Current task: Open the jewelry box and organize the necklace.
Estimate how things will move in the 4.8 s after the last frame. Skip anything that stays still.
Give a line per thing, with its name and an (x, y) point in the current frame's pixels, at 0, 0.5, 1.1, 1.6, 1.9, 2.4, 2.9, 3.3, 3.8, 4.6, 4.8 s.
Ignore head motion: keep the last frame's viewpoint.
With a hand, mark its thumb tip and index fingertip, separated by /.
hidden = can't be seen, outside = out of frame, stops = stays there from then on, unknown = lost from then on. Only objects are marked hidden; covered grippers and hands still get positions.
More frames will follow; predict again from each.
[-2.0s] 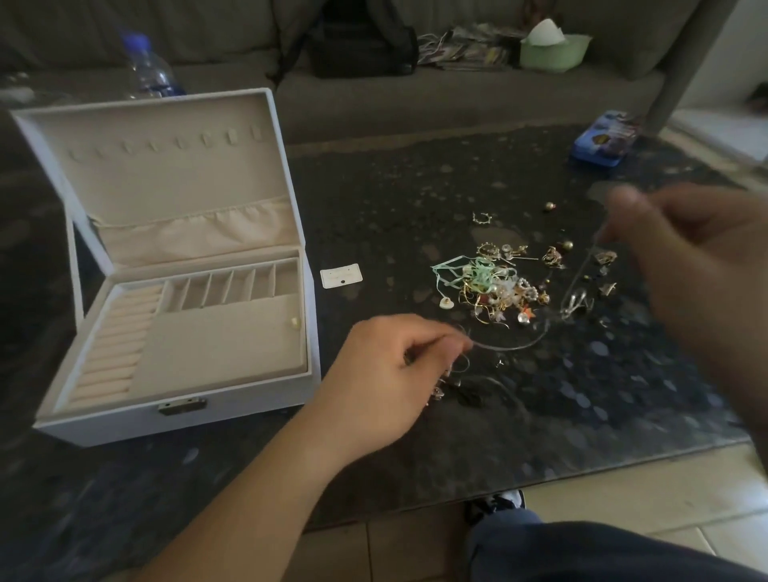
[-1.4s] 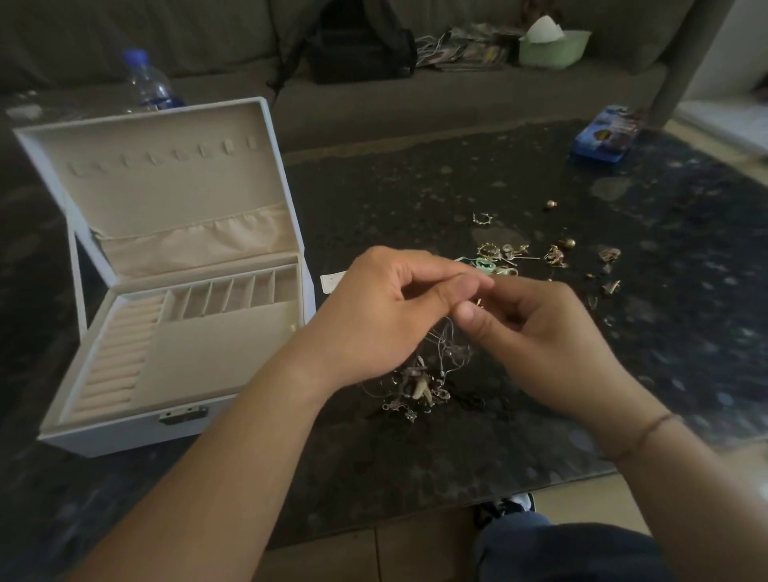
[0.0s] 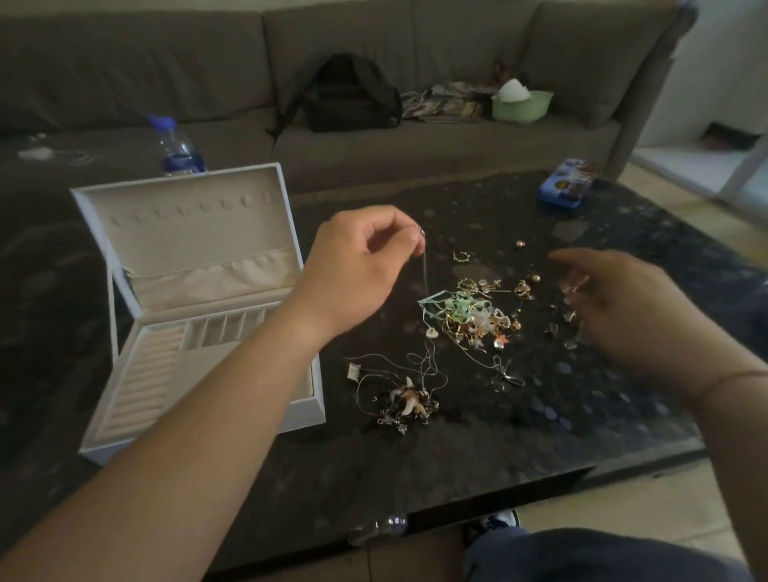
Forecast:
thin silver necklace with bow pendant: (462, 346) (440, 317) (413, 268) (409, 293) (413, 291) (370, 226) (318, 186) (300, 231) (286, 274) (288, 127) (288, 105)
left hand: (413, 230)/(427, 251) (405, 163)/(426, 183) (388, 167)/(411, 179) (381, 169)/(402, 170) (386, 154)/(408, 154) outside outside (127, 53)/(160, 51) (119, 139)/(146, 135) outside outside
right hand: (569, 297)/(543, 256) (503, 139)/(490, 90) (417, 69)/(404, 10) (420, 148)/(397, 105) (428, 174)/(406, 139) (369, 168)/(361, 168) (389, 308)/(391, 340) (400, 344)/(379, 328) (383, 366)/(379, 272) (313, 344)/(312, 330) (303, 333)/(300, 331)

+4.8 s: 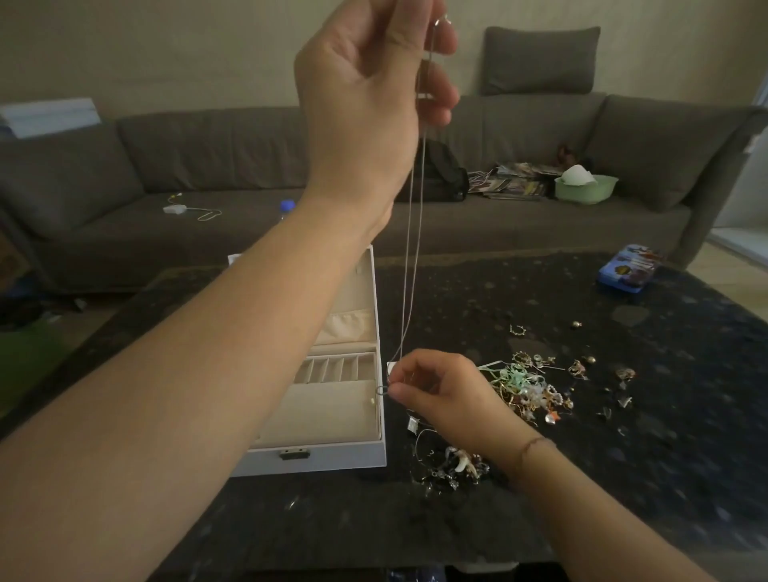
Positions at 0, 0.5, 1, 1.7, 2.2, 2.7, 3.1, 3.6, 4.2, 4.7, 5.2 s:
thin silver necklace with bow pendant: (412, 246) (398, 261) (413, 241) (419, 455) (250, 353) (161, 276) (220, 363) (243, 332) (254, 274) stops
left hand: (407, 13)/(433, 37) (400, 54)/(423, 76) (377, 88)/(389, 102) (334, 415)/(337, 392) (249, 271)/(270, 242) (55, 239)/(60, 223) (172, 297)/(190, 283) (237, 305)/(251, 294) (234, 273)/(237, 276) (242, 268)/(243, 270) (245, 270)/(245, 266)
right hand: (389, 388)/(387, 386) (387, 415)/(384, 363) (427, 349)/(431, 386) (529, 502)/(513, 493) (279, 407)/(253, 371) (213, 289)/(198, 321) (205, 301)/(198, 330) (231, 295)/(226, 318) (261, 267)/(257, 277) (260, 260)/(259, 265) (256, 263)/(256, 273)

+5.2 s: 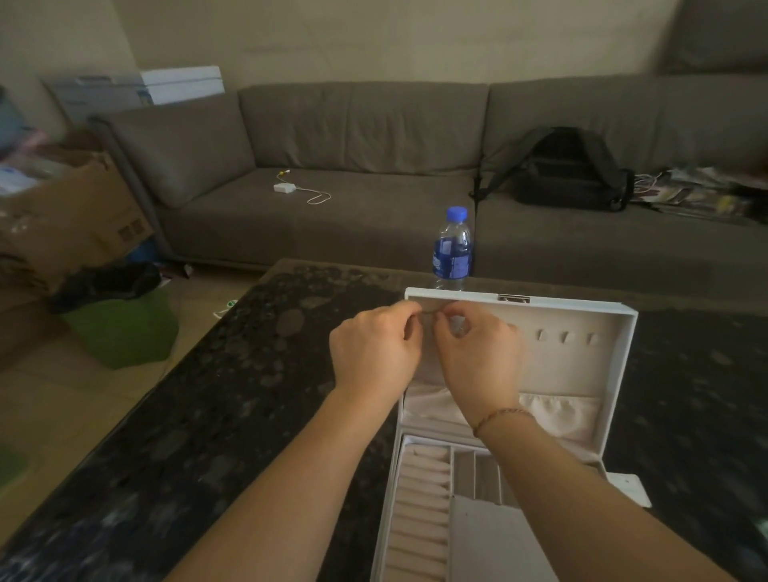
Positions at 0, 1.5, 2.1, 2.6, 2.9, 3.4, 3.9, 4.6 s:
thin silver necklace with bow pendant: (430, 314) (436, 318) (433, 322) (433, 338) (437, 349) (432, 355) (446, 344) (426, 356)
left hand: (422, 314)/(421, 306) (417, 314)/(416, 333) (416, 309)/(417, 316) (423, 341)/(420, 341) (427, 365)/(421, 367) (433, 409)/(448, 378) (438, 431)/(446, 391) (423, 448)/(457, 401)
right hand: (440, 307)/(434, 319) (454, 311)/(459, 345) (446, 320)/(458, 353) (462, 362)/(465, 377) (488, 401)/(474, 395) (442, 373)/(433, 411) (477, 344)/(474, 374) (437, 370)/(434, 385)

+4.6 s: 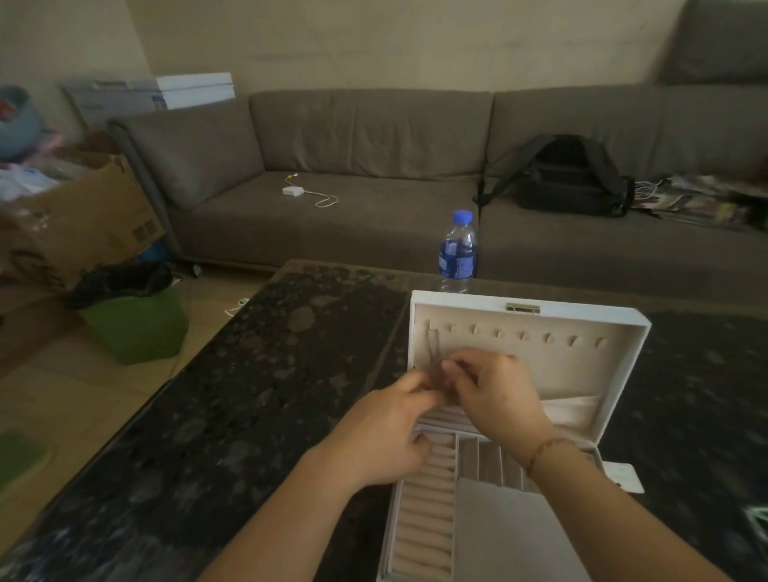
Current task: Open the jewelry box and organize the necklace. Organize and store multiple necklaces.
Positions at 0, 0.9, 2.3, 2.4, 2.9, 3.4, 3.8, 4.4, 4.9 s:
left hand: (430, 432)/(462, 390) (427, 405)/(442, 374) outside outside outside outside outside outside outside
right hand: (443, 361)/(440, 375) (485, 371)/(460, 359) outside outside outside outside outside outside outside

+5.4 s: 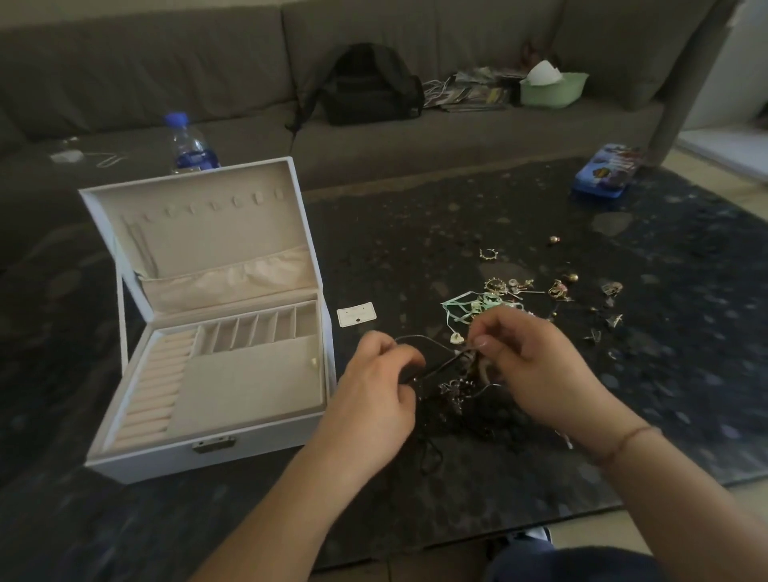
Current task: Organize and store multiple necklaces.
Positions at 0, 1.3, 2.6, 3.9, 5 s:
starfish pendant necklace: (478, 362) (491, 389) (468, 388) (471, 360) (434, 368)
tangled necklaces with cross and flower pendants: (458, 391) (485, 414) (468, 425) (466, 422) (450, 418)
left hand: (404, 375)/(429, 357) (484, 405)/(482, 375) (474, 398)/(467, 390) (451, 367)/(453, 349) (428, 361)/(438, 373)
right hand: (477, 341)/(470, 345) (495, 308)/(475, 319) (522, 292)/(505, 327) (482, 358)/(485, 350) (506, 356)/(506, 367)

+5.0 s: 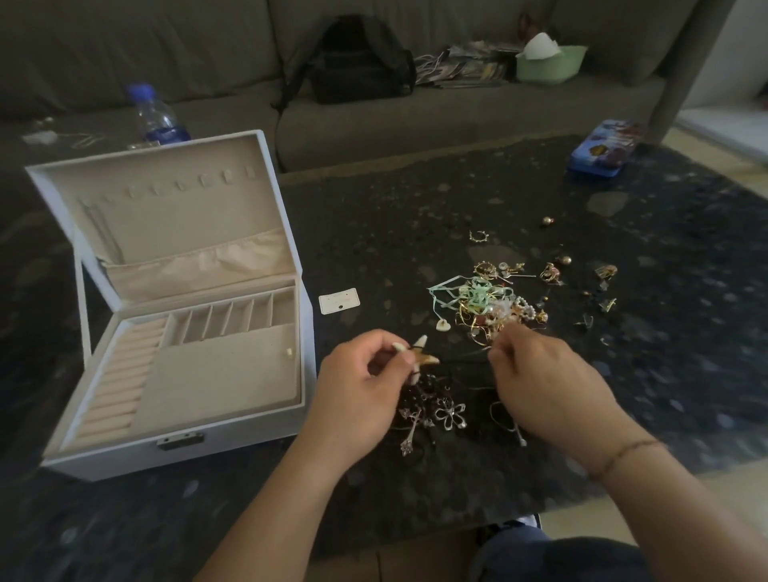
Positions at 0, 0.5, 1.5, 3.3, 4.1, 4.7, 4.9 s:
starfish pendant necklace: (416, 358) (425, 367) (471, 319) (626, 349) (558, 375) (550, 425) (545, 443)
left hand: (409, 351)/(419, 363) (421, 363)/(433, 372) (427, 366)/(432, 340) (400, 387)/(408, 358) (387, 383)/(397, 352) (373, 392)/(408, 379) (397, 390)/(418, 375)
right hand: (493, 343)/(492, 355) (433, 362)/(434, 370) (470, 308)/(457, 321) (603, 317)/(605, 331) (429, 371)/(424, 373) (505, 331)/(504, 353) (500, 372)/(491, 367)

